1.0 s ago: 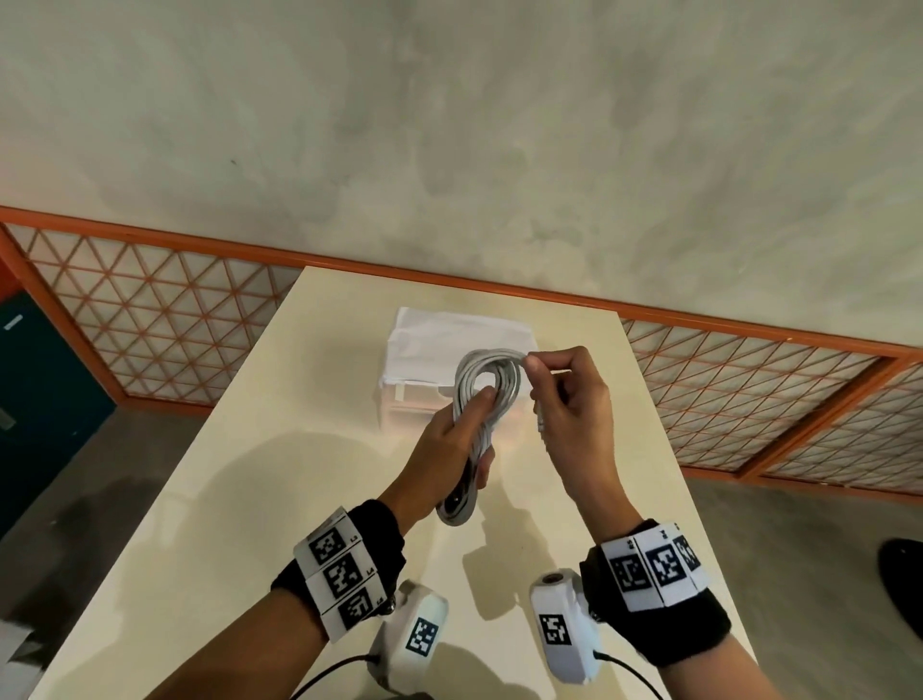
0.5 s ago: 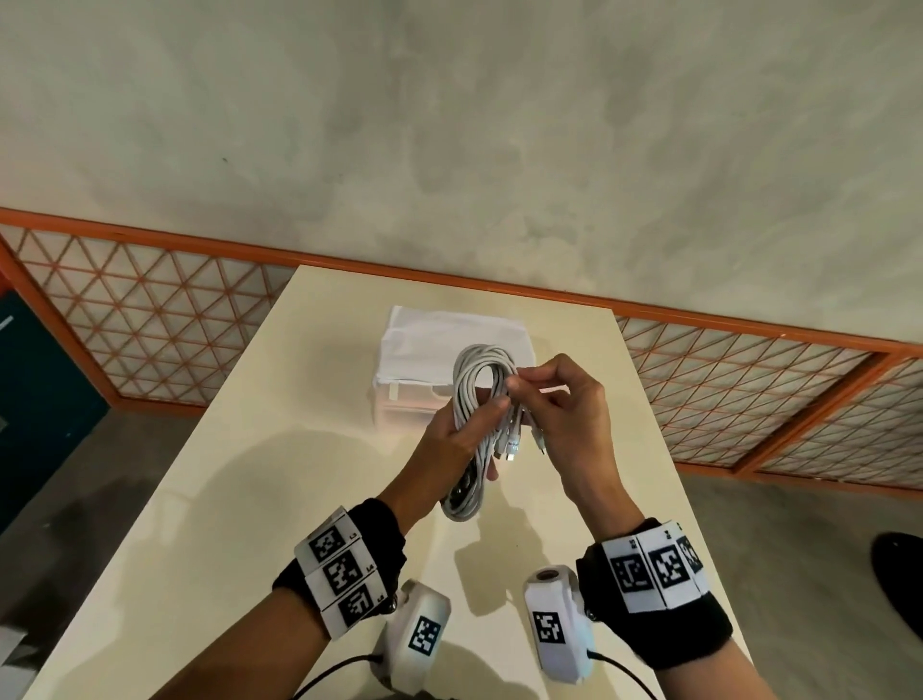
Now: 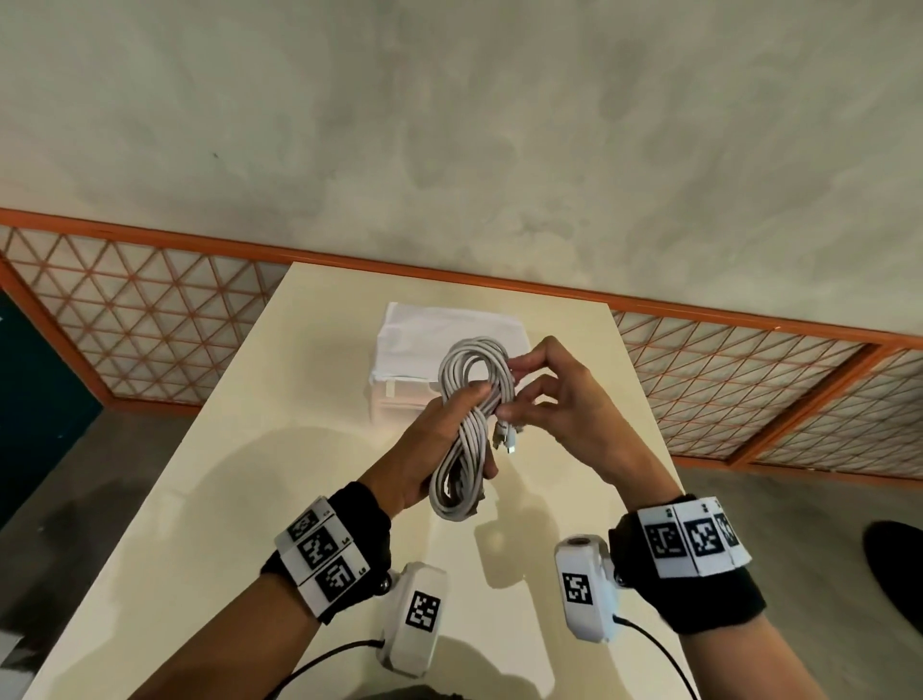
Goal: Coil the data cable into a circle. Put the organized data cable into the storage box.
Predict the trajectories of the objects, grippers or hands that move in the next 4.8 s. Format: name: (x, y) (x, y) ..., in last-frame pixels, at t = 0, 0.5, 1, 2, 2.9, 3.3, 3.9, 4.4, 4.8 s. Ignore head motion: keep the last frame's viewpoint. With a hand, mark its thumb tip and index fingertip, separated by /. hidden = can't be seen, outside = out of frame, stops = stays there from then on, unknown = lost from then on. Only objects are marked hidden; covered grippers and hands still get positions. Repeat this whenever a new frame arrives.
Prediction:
coiled grey data cable: (469, 427) (468, 449) (461, 451) (442, 450) (445, 474) (466, 481) (490, 489) (493, 490) (499, 499)
left hand: (487, 381)/(513, 413) (500, 411)/(519, 423) (499, 421)/(494, 437) (476, 426)/(481, 414) (443, 383)/(441, 380) (466, 374)/(459, 396) (477, 371)/(467, 407) (472, 369)/(472, 408) (466, 397)/(484, 429)
right hand: (496, 414)/(512, 377) (518, 409)/(520, 399) (500, 390)/(505, 393) (416, 476)/(405, 447) (413, 492)/(440, 489) (439, 507)/(456, 514) (454, 501)/(473, 495) (460, 500)/(472, 492) (472, 508)/(484, 510)

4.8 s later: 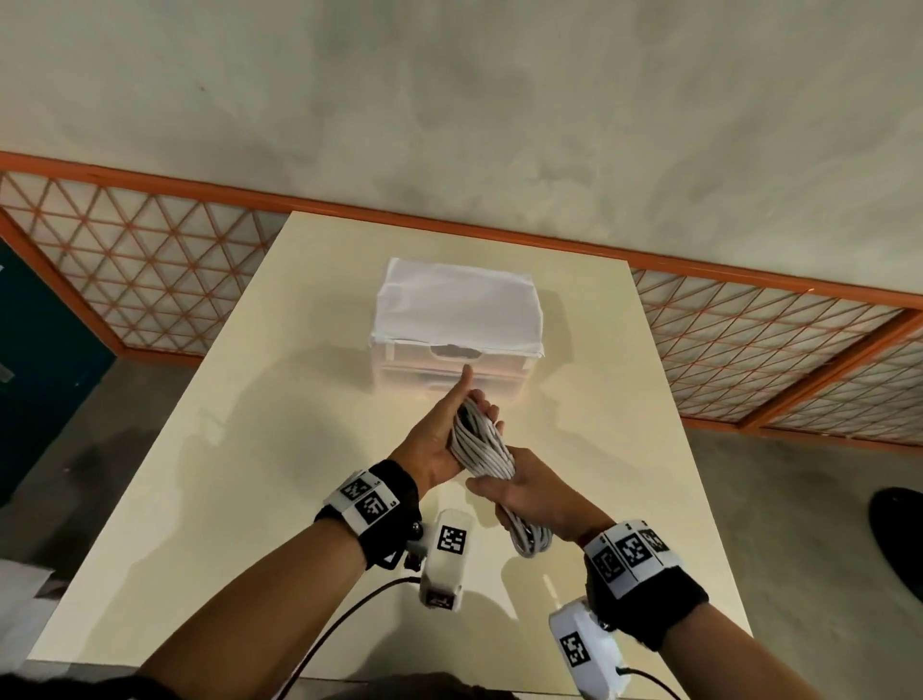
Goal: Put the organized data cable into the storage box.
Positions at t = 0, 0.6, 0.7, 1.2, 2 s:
coiled grey data cable: (499, 473) (530, 475) (534, 471) (506, 418) (469, 403)
clear plastic storage box drawer: (448, 385) (448, 385) (448, 385) (434, 405) (427, 414)
left hand: (468, 364)/(485, 400) (430, 366)/(460, 384) (438, 368)/(460, 386) (443, 415)/(457, 432) (437, 434)/(454, 450)
right hand: (470, 481)/(483, 484) (507, 480)/(519, 487) (512, 478)/(524, 485) (487, 433)/(501, 435) (451, 413)/(458, 414)

